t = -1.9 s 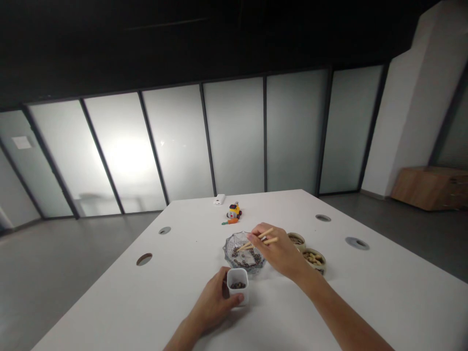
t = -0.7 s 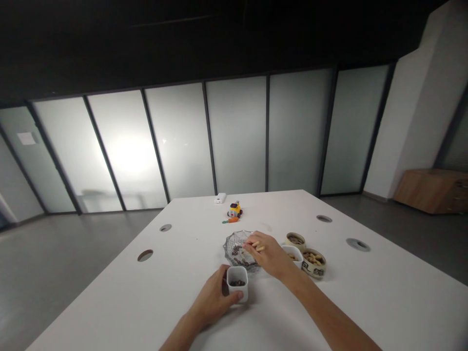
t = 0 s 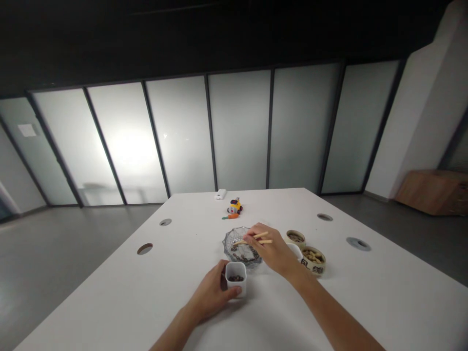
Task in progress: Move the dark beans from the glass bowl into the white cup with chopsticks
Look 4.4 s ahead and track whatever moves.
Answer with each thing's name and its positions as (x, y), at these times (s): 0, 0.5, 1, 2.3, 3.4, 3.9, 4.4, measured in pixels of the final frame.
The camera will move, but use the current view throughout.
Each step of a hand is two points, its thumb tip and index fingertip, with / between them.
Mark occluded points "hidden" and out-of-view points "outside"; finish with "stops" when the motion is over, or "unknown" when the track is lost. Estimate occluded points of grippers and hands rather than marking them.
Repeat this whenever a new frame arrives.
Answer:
pair of wooden chopsticks: (253, 240) (250, 246) (249, 247) (281, 267) (262, 236) stops
right hand: (245, 234)/(247, 244) (241, 242)/(244, 250) (241, 242)/(243, 251) (278, 253)/(276, 265) (255, 230)/(255, 238) (258, 233)/(258, 241) (257, 235)/(257, 243)

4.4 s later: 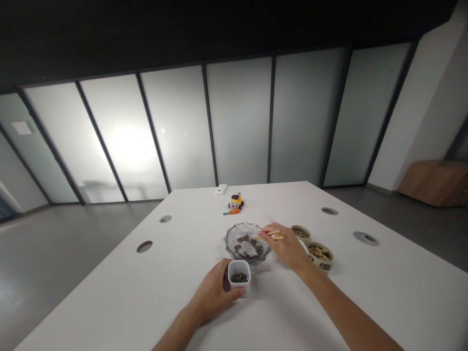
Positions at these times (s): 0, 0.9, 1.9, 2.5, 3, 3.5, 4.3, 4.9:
pair of wooden chopsticks: (268, 235) (272, 229) (264, 241) (266, 236) (271, 230) (262, 239) stops
right hand: (260, 232)/(260, 240) (264, 222)/(264, 231) (256, 235)/(256, 243) (259, 230)/(259, 239) (263, 221)/(264, 231) (255, 234)/(256, 241) (252, 239)/(253, 246) (253, 238)/(253, 245)

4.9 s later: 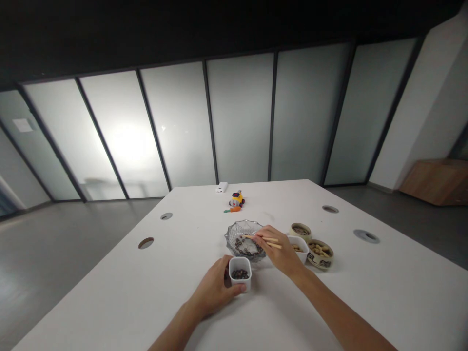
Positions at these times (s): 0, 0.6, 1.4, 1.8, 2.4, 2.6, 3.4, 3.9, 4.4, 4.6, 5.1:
pair of wooden chopsticks: (262, 239) (262, 240) (269, 231) (262, 241) (274, 237) (269, 242) (242, 272) (244, 271) (255, 255) (270, 245) (259, 239)
small white square cup of dark beans: (240, 274) (240, 274) (239, 274) (239, 274) (239, 275) (239, 276) (238, 289) (238, 289) (238, 289) (238, 289) (246, 276)
dark bean: hidden hidden hidden hidden (238, 259) (235, 263) (223, 281) (228, 281) (227, 263) (242, 264) hidden
left hand: (243, 288)/(239, 270) (242, 288)/(240, 269) (243, 288)/(239, 270) (242, 288)/(239, 270) (244, 290)/(239, 269) (246, 300)/(237, 264) (202, 244)/(213, 250) (206, 246)/(215, 252) (208, 246)/(216, 253) (217, 253)/(219, 254) (248, 297)/(238, 259)
right hand: (254, 235)/(253, 242) (254, 237)/(253, 244) (261, 226)/(263, 235) (252, 236)/(254, 245) (264, 226)/(266, 235) (258, 233)/(261, 245) (225, 277)/(229, 284) (228, 274)/(231, 282) (239, 253)/(243, 267) (254, 238)/(261, 253) (248, 234)/(251, 244)

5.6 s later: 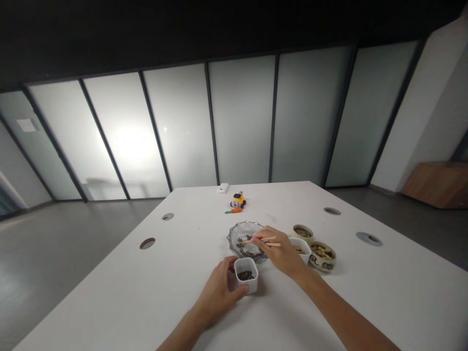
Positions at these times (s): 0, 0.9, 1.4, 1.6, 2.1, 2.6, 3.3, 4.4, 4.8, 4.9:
pair of wooden chopsticks: (260, 242) (260, 243) (264, 245) (266, 244) (277, 242) (267, 240) (263, 242) (264, 243) (273, 243) (274, 245)
right hand: (251, 236)/(252, 246) (251, 239)/(251, 248) (256, 240)/(254, 247) (259, 240)/(257, 245) (270, 231)/(272, 240) (257, 237)/(258, 243) (254, 238)/(254, 247) (259, 235)/(257, 245) (271, 236)/(264, 242) (271, 237)/(265, 242)

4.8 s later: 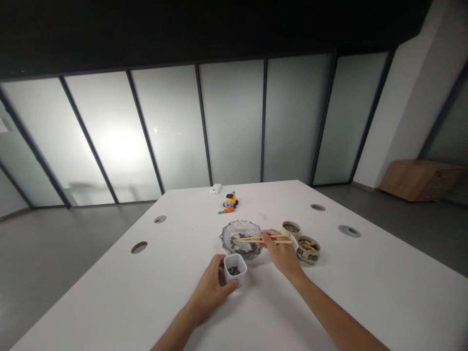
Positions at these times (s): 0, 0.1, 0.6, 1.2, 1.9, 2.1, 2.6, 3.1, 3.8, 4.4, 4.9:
pair of wooden chopsticks: (263, 240) (264, 242) (262, 251) (261, 250) (276, 254) (280, 244) (255, 238) (258, 236) (255, 239) (254, 241) (255, 243)
right hand: (261, 233)/(256, 239) (261, 234)/(256, 240) (255, 244)/(251, 249) (256, 241)/(255, 249) (276, 235)/(275, 248) (279, 233)/(276, 244) (245, 230)/(249, 243) (248, 229)/(251, 241) (247, 235)/(248, 243) (246, 237)/(247, 246) (246, 239)/(246, 248)

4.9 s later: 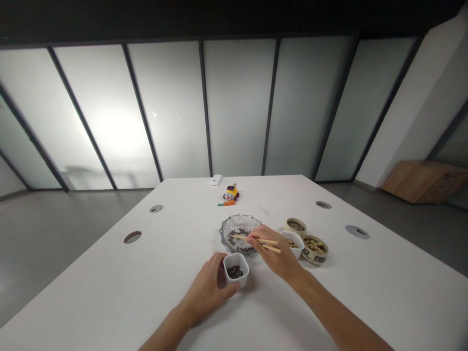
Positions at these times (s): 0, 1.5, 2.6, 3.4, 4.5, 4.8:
pair of wooden chopsticks: (258, 241) (273, 226) (269, 228) (268, 234) stops
right hand: (248, 236)/(248, 245) (267, 216)/(267, 227) (261, 222)/(261, 231) (257, 231)/(260, 241) (256, 231)/(257, 240) (257, 230)/(257, 238)

